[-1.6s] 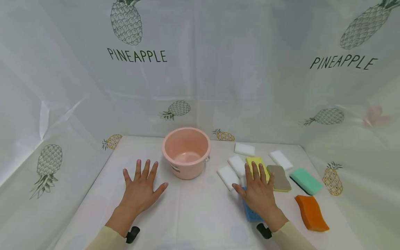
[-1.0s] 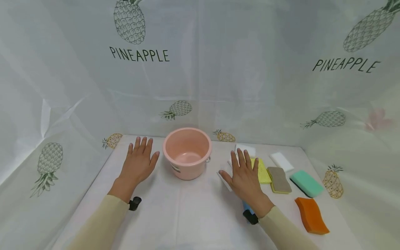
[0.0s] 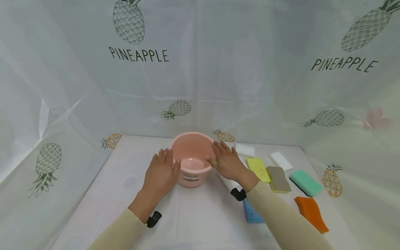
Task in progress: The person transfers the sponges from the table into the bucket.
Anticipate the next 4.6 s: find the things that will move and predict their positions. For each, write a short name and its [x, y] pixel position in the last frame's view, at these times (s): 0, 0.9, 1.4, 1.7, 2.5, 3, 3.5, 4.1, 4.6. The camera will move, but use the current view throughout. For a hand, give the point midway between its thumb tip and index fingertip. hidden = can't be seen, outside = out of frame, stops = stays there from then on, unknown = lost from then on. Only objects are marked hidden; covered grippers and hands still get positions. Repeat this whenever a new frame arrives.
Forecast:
pink plastic bucket: [193, 159] [192, 163] [196, 174] [196, 177] [195, 176] [195, 176] [199, 179] stops
left hand: [174, 156] [175, 147] [178, 158] [176, 163] [175, 164] [176, 164] [179, 167] unknown
right hand: [210, 152] [210, 150] [215, 162] stops

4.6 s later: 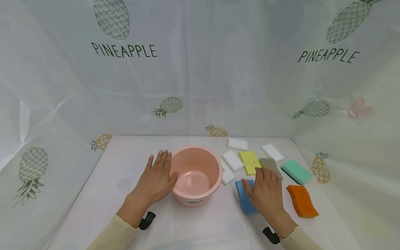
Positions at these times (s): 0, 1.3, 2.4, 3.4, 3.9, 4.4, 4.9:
blue sponge: [247, 197] [255, 190] [256, 175] [237, 147] [201, 155] [193, 168] [190, 171]
right hand: [253, 177] [266, 198] [270, 179] [251, 150] [212, 158] [201, 170] [198, 173]

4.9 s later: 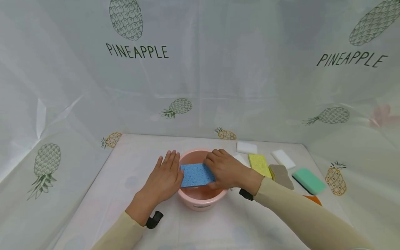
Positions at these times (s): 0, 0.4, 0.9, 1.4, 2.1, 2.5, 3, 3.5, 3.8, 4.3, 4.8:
blue sponge: [198, 174] [199, 175] [199, 176] [199, 189] stops
right hand: [206, 176] [206, 178] [207, 179] [209, 177] [253, 150] [265, 168] [264, 176] [268, 178] [269, 178] [269, 175] [272, 170]

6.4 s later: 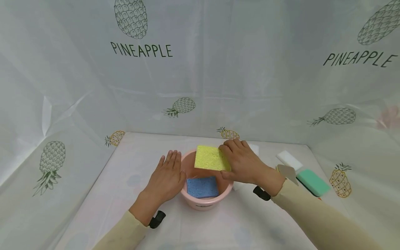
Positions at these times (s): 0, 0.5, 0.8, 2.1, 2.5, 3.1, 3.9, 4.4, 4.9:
yellow sponge: [212, 158] [204, 169] [201, 172] [202, 184] stops
right hand: [222, 162] [213, 171] [209, 174] [210, 174] [215, 166] [247, 148] [295, 179] [295, 188] [294, 187]

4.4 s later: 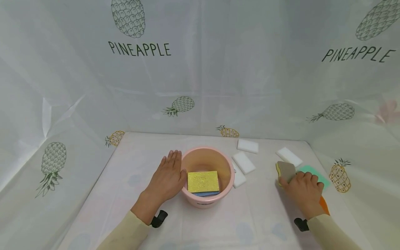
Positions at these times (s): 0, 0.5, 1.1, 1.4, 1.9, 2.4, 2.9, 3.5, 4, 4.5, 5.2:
gray and yellow scouring sponge: [287, 174] [287, 173] [280, 168] [276, 163] [262, 155] [239, 145] [213, 155] [204, 165] [204, 166] [204, 169] [205, 175]
right hand: [295, 184] [294, 184] [288, 180] [285, 175] [273, 163] [251, 151] [222, 159] [211, 167] stops

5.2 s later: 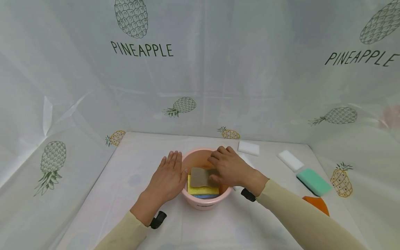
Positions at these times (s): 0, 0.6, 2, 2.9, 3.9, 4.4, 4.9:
mint green sponge: [314, 183] [314, 183] [314, 183] [312, 181] [254, 153] [216, 162] [206, 168]
right hand: [210, 171] [220, 162] [317, 178] [322, 190] [260, 156] [220, 164] [209, 170]

